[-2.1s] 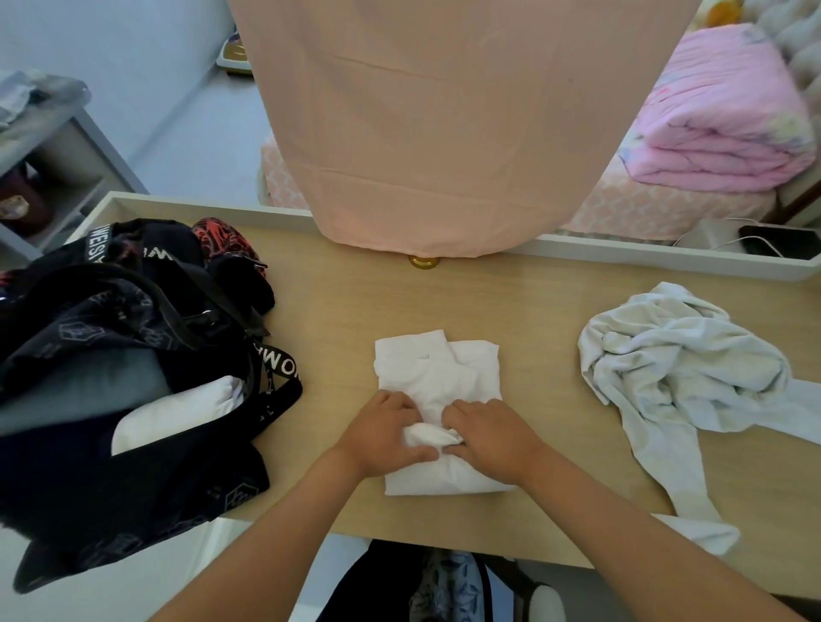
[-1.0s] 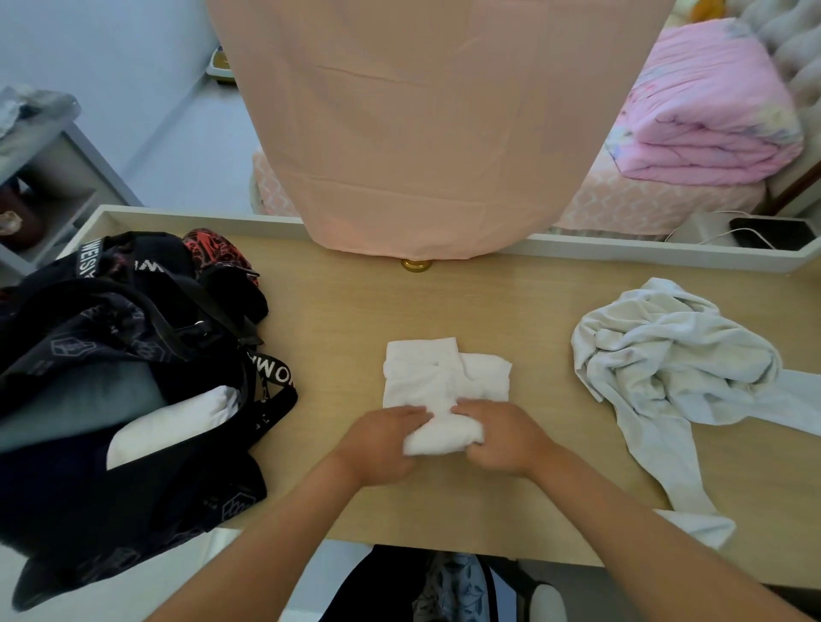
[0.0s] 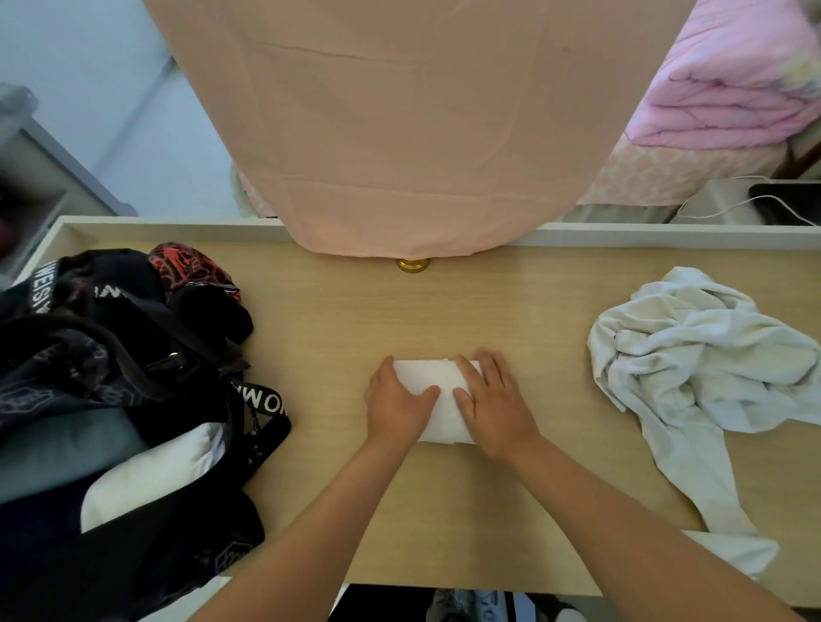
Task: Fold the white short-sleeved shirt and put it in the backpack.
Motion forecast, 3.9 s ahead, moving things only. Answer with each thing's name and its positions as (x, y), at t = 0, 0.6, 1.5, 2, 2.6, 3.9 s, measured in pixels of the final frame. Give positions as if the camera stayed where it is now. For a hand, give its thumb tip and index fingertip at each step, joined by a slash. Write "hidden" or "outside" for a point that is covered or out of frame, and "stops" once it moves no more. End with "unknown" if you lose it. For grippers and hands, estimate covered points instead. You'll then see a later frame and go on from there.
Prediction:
white short-sleeved shirt: (440, 400) (445, 413) (443, 430) (343, 435) (211, 449) (141, 410)
black backpack with lettered straps: (118, 423) (118, 423) (118, 423) (118, 423) (128, 412) (162, 422)
left hand: (435, 384)/(385, 358) (415, 428)/(422, 413) (467, 520)/(433, 435) (285, 535)/(295, 515) outside outside
right hand: (460, 388)/(462, 356) (456, 444)/(445, 391) (454, 494)/(443, 426) (314, 552)/(301, 488) (46, 504)/(78, 483) (25, 508)/(11, 422)

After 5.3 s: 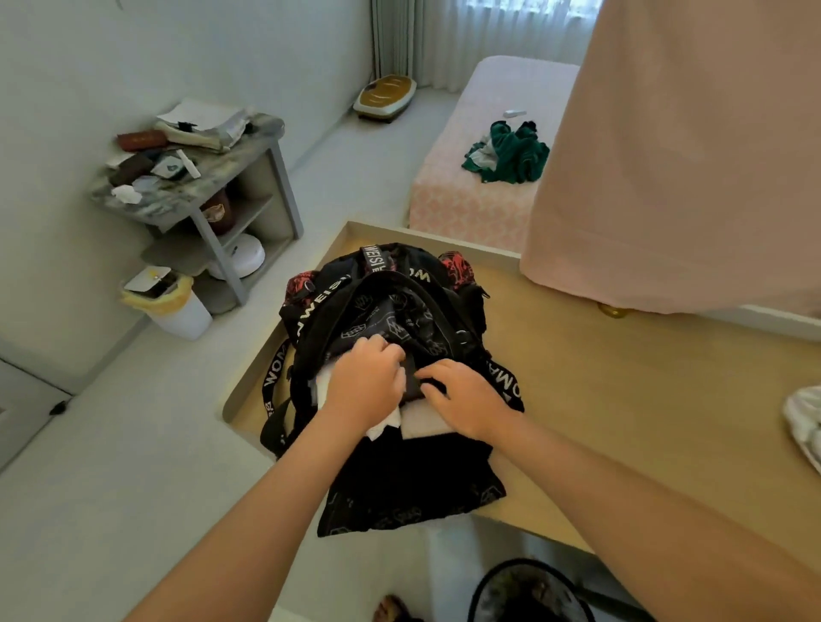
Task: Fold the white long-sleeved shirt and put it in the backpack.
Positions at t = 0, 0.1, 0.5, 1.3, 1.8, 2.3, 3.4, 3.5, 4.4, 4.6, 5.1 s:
white short-sleeved shirt: (349, 395) (378, 390) stops
white long-sleeved shirt: (806, 421) (806, 421) (806, 421) (662, 465) (614, 443) (579, 414) (555, 381) (555, 362) (553, 412) (549, 414) (539, 407)
left hand: (399, 367)/(397, 356) (458, 358)/(457, 349) (729, 407)/(721, 389) (814, 451)/(812, 406) (726, 333)/(714, 338) (599, 400)/(598, 373) (626, 286)/(658, 292) (647, 269)/(683, 279) (552, 372)/(531, 348) (547, 353)/(540, 355) (645, 399)/(621, 375)
right hand: (423, 384)/(415, 373) (469, 377)/(456, 371) (754, 430)/(735, 420) outside/(808, 453) (820, 359)/outside (694, 438)/(710, 402) (674, 374)/(689, 349) (676, 358)/(680, 364) (684, 410)/(707, 376) (685, 419)/(673, 412) (654, 447)/(659, 433)

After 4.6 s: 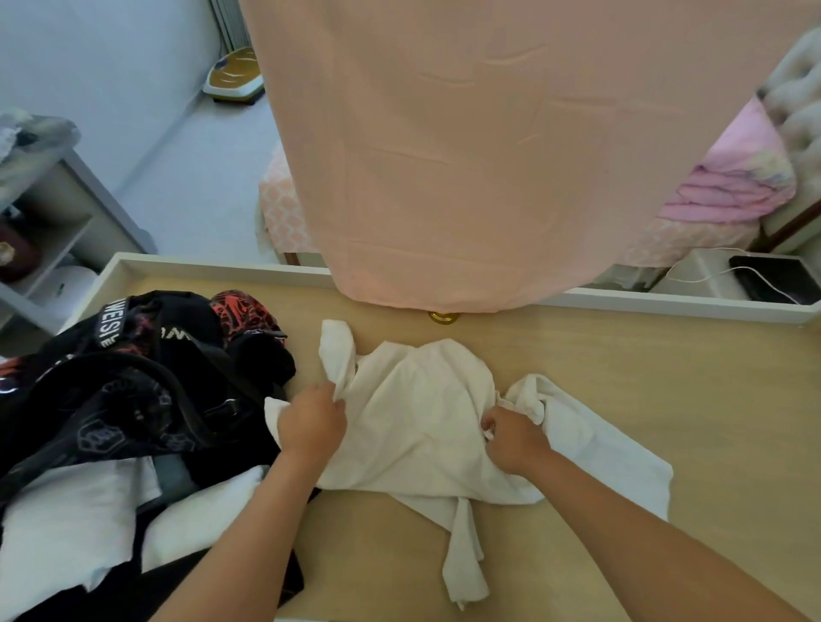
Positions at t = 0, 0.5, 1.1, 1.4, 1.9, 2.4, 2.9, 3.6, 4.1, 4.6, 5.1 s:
white long-sleeved shirt: (417, 421) (401, 422) (403, 422) (399, 462) (427, 472) (465, 529) outside (518, 508) (468, 470) outside (493, 598)
left hand: (336, 399)/(330, 402) (440, 433)/(425, 403) (282, 333)/(302, 342) (279, 479)/(290, 422) (379, 418)/(387, 401) (446, 433)/(461, 417) (568, 504)/(533, 499) (406, 286)/(351, 329) (217, 219)/(214, 196) (92, 377)/(194, 358) (336, 363)/(308, 396)
right hand: (493, 437)/(483, 430) (435, 502)/(427, 493) (472, 449)/(474, 426) (464, 429)/(464, 421) (473, 402)/(468, 402) (538, 400)/(540, 388) (715, 520)/(782, 500) (727, 299)/(683, 287) (759, 233)/(724, 294) outside (673, 394)/(685, 413)

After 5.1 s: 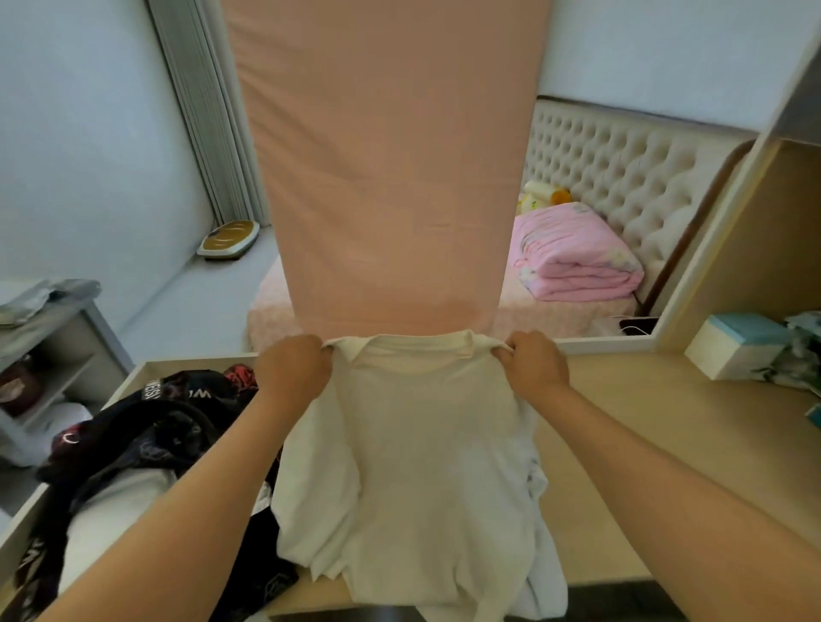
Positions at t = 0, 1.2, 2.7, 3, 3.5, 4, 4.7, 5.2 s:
white long-sleeved shirt: (423, 475) (403, 466) (460, 452) (456, 435) (456, 425) (444, 441) (442, 447) (432, 427)
left hand: (324, 341)/(310, 365) (431, 439)/(419, 439) (366, 437)/(344, 431) (358, 450)/(349, 455) (321, 405)/(315, 416) (380, 456)/(380, 436) (381, 513)/(389, 501) (339, 464)/(353, 444)
right hand: (495, 345)/(508, 357) (433, 458)/(424, 459) (469, 426)/(466, 412) (390, 436)/(364, 422) (380, 381)/(380, 381) (420, 461)/(416, 433) (481, 543)/(457, 509) (506, 444)/(484, 417)

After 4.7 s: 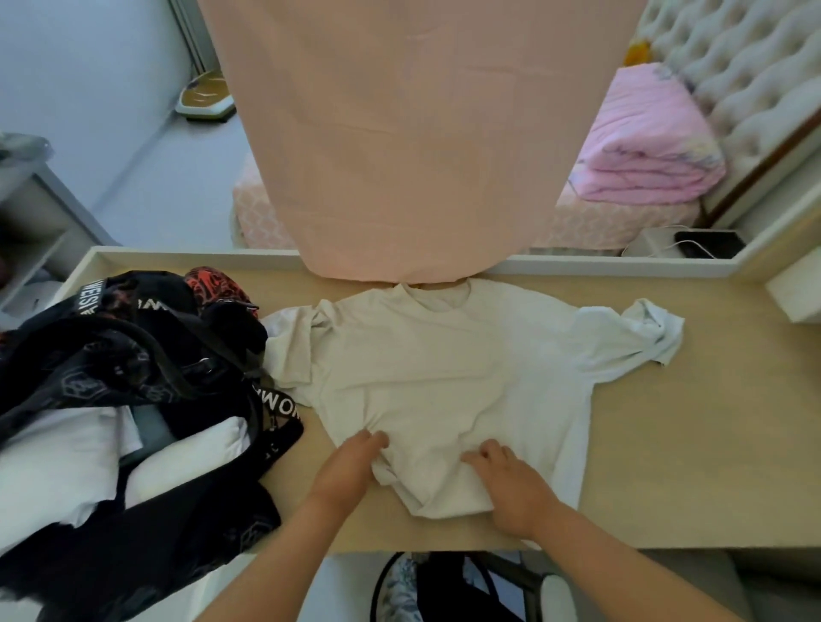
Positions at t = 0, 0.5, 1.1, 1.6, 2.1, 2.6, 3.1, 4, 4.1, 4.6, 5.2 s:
white long-sleeved shirt: (455, 391) (447, 371) (453, 366) (441, 385) (448, 368) (467, 347) (468, 355) (486, 359) (486, 359) (457, 353) (459, 363)
left hand: (376, 465)/(386, 448) (325, 409)/(344, 384) (380, 423)/(399, 404) (410, 475)/(418, 442) (421, 426)/(427, 411) (445, 367)/(467, 344) (429, 450)/(445, 419) (386, 413)/(393, 393) (386, 386)/(384, 388) (328, 287)/(308, 274) (313, 393)/(308, 393)
right hand: (491, 505)/(465, 461) (538, 398)/(513, 361) (506, 419)/(494, 416) (469, 423)/(462, 403) (528, 326)/(544, 345) (533, 365)/(550, 334) (591, 381)/(594, 390) (445, 364)/(425, 334) (439, 359)/(420, 321) (423, 307)/(426, 276) (461, 457)/(447, 412)

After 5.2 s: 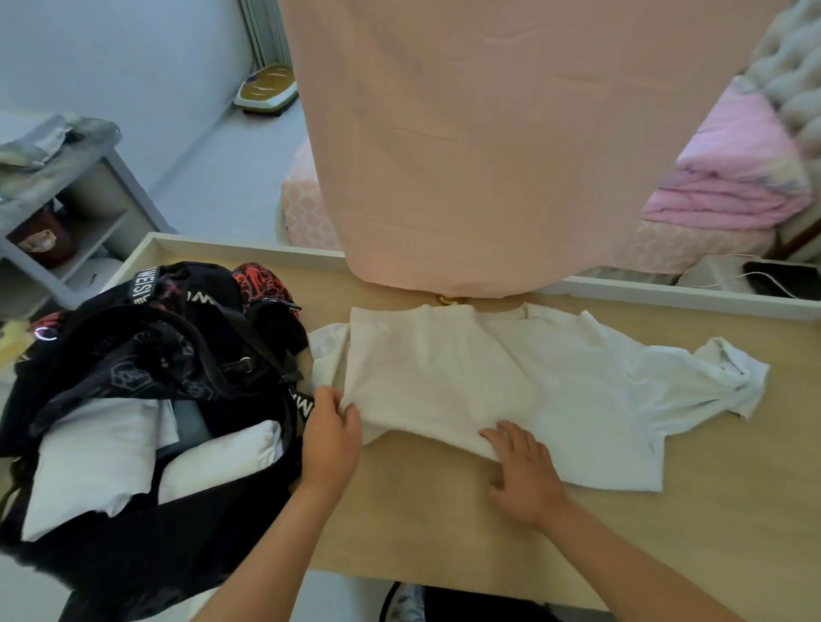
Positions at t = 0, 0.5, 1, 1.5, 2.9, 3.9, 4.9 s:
white long-sleeved shirt: (507, 391) (490, 457) (503, 452) (508, 440) (481, 430) (519, 410) (482, 431)
left hand: (349, 405)/(345, 405) (352, 523)/(333, 513) (443, 379)/(434, 350) (432, 356)/(430, 355) (478, 469)/(482, 430) (619, 447)/(630, 411) (576, 486)/(583, 460)
right hand: (497, 490)/(485, 439) (515, 545)/(511, 550) (584, 385)/(603, 357) (622, 349)/(619, 356) (636, 503)/(662, 484) (752, 420)/(769, 434) (625, 507)/(637, 470)

